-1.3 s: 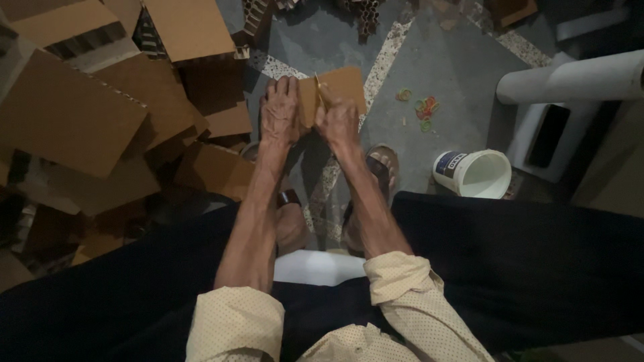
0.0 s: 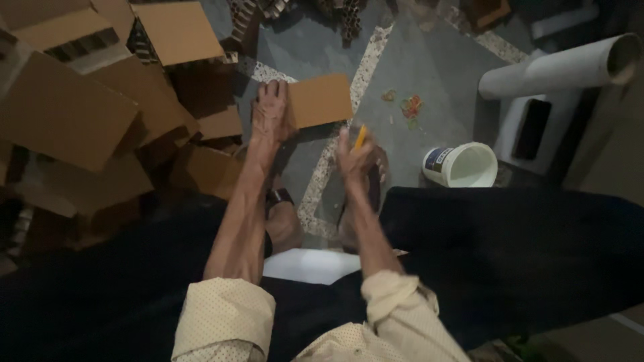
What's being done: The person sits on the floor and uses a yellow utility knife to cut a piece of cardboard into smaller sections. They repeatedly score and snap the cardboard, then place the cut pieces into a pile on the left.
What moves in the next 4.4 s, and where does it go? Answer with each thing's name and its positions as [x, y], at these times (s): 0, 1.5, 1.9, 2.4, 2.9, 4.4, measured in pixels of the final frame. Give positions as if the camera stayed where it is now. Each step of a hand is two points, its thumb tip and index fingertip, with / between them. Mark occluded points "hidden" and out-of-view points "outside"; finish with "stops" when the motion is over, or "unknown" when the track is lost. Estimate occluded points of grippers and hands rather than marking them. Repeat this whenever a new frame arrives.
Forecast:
yellow utility knife: [359, 139] [318, 100] [319, 99] [320, 99] [317, 93] [331, 110]
left hand: [290, 124]/[282, 86] [302, 132]/[308, 87] [301, 132]/[307, 88] [302, 131]/[307, 88] stops
right hand: [343, 131]/[362, 127] [323, 111]/[323, 91] [325, 110]/[323, 90] [326, 109]/[324, 90] [323, 97]/[315, 87] [332, 117]/[333, 95]

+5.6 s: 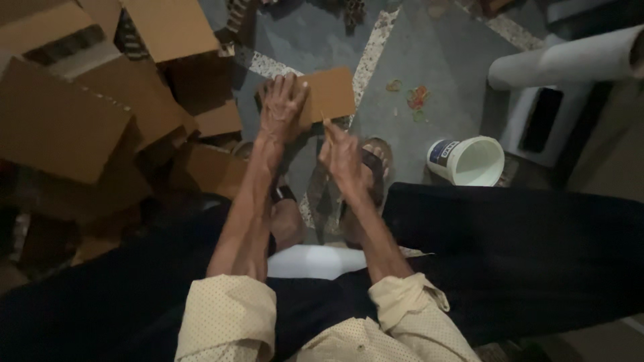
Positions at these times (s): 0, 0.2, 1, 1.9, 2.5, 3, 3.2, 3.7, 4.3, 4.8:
yellow utility knife: [329, 132] [328, 146] [356, 147] [348, 104] [365, 95] [372, 129] [363, 130] [348, 113] [309, 94] [306, 90]
brown honeycomb cardboard piece: [310, 98] [307, 101] [320, 111] [312, 125] [299, 96] [126, 39] [54, 46] [47, 88] stops
left hand: [304, 127]/[305, 86] [304, 128]/[305, 87] [330, 78]/[318, 81] [331, 123]/[331, 98] [317, 117]/[305, 67] [99, 37]/[19, 23] outside [235, 129]/[211, 109] [295, 118]/[286, 80] [294, 124]/[285, 83]
right hand: [329, 142]/[327, 124] [326, 150]/[328, 131] [360, 104]/[348, 109] [334, 94]/[341, 97] [365, 73]/[368, 20] [370, 87]/[362, 104] [354, 100]/[352, 112] [342, 107]/[347, 96] [314, 106]/[313, 81] [310, 97]/[308, 86]

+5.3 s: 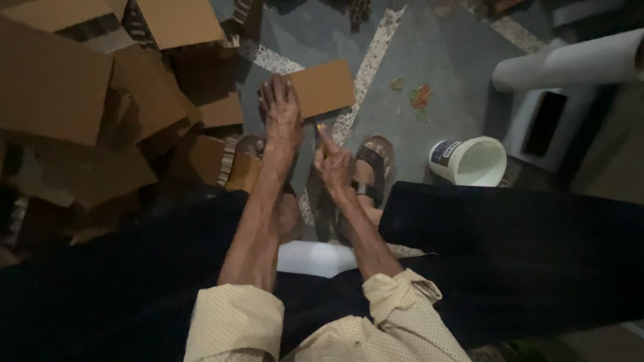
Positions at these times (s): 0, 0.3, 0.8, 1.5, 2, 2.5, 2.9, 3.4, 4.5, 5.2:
yellow utility knife: [321, 136] [330, 147] [321, 105] [322, 105] [319, 98] [321, 101] [320, 97] [319, 99] [325, 132] [323, 102]
left hand: [295, 118]/[287, 81] [290, 120]/[300, 82] [299, 127]/[306, 85] [304, 129]/[307, 86] [300, 127]/[306, 85] [303, 129]/[308, 86] [300, 126]/[308, 89] [302, 129]/[306, 86] [294, 129]/[301, 86] [303, 131]/[302, 88]
right hand: [326, 142]/[319, 127] [328, 151]/[333, 127] [323, 113]/[324, 87] [324, 113]/[324, 88] [322, 111]/[323, 90] [323, 110]/[323, 88] [325, 104]/[322, 87] [324, 108]/[320, 90] [328, 146]/[327, 125] [325, 106]/[326, 84]

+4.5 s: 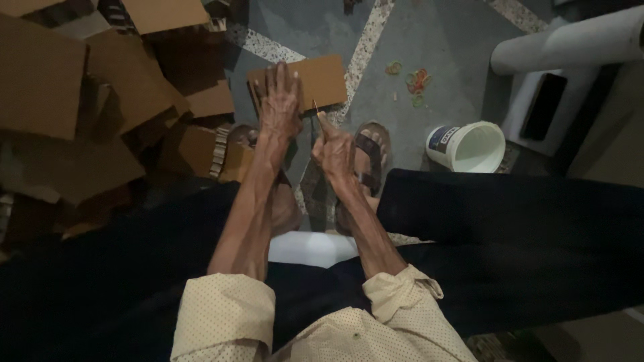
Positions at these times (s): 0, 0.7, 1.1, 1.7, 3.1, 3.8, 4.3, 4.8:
yellow utility knife: [320, 121] [320, 90] [316, 85] [318, 105] [322, 121] [326, 161] stops
brown honeycomb cardboard piece: [300, 85] [301, 87] [302, 86] [301, 87] [305, 84] [331, 73] [344, 90] [347, 95]
left hand: [290, 118]/[296, 73] [298, 120]/[297, 75] [298, 118]/[299, 74] [300, 124]/[298, 74] [301, 109]/[303, 70] [321, 110]/[311, 48] [346, 82]/[335, 68] [350, 89]/[347, 73]
right hand: [324, 136]/[323, 114] [320, 94]/[321, 70] [318, 91]/[318, 69] [326, 113]/[317, 105] [326, 118]/[324, 134] [361, 92]/[367, 92] [394, 80]/[373, 65] [383, 81]/[366, 75]

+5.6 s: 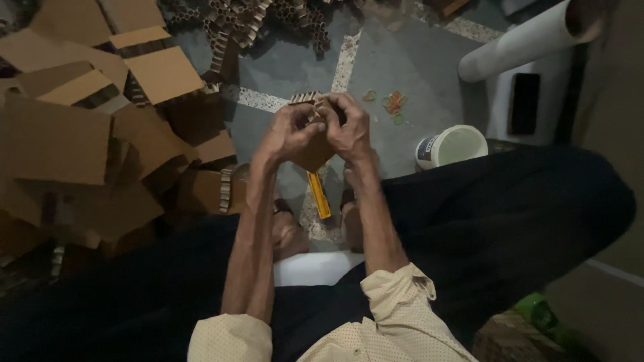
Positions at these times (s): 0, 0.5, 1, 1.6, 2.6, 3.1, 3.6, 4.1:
brown honeycomb cardboard piece: [311, 133] [313, 119] [308, 102] [172, 59] [174, 101] stops
small honeycomb cardboard strip: hidden [337, 93] [358, 121] [330, 124] [315, 130] [312, 125] hidden hidden
left hand: [320, 127]/[322, 116] [313, 115]/[314, 98] [302, 111]/[301, 79] [126, 68]/[78, 59] outside outside outside outside
right hand: [324, 109]/[323, 100] [331, 111]/[339, 93] [354, 127]/[363, 123] [316, 126]/[320, 114] [305, 133]/[307, 123] [298, 123]/[300, 114] outside outside

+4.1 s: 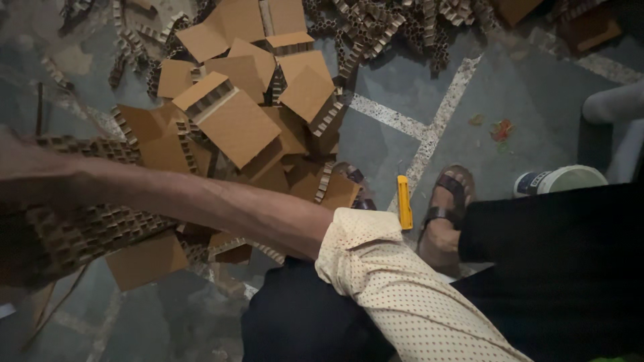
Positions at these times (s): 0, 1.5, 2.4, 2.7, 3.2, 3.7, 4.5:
brown honeycomb cardboard piece: hidden [417, 109] [413, 111] [434, 107] [434, 122] [423, 93] [425, 89]
brown honeycomb cardboard piece: hidden hidden hidden hidden [479, 126] [439, 136] [451, 124]
left hand: [51, 133]/[36, 115] [416, 88]/[365, 71] [418, 107]/[402, 104] [436, 106]/[421, 87] [439, 123]/[431, 102] [418, 90]/[428, 49] [415, 84]/[432, 43]
right hand: [23, 204]/[1, 143] [435, 144]/[427, 135] [451, 122]/[446, 125] [431, 127]/[431, 120] [413, 139]/[410, 137] [447, 154]/[441, 153] [451, 136]/[484, 125]

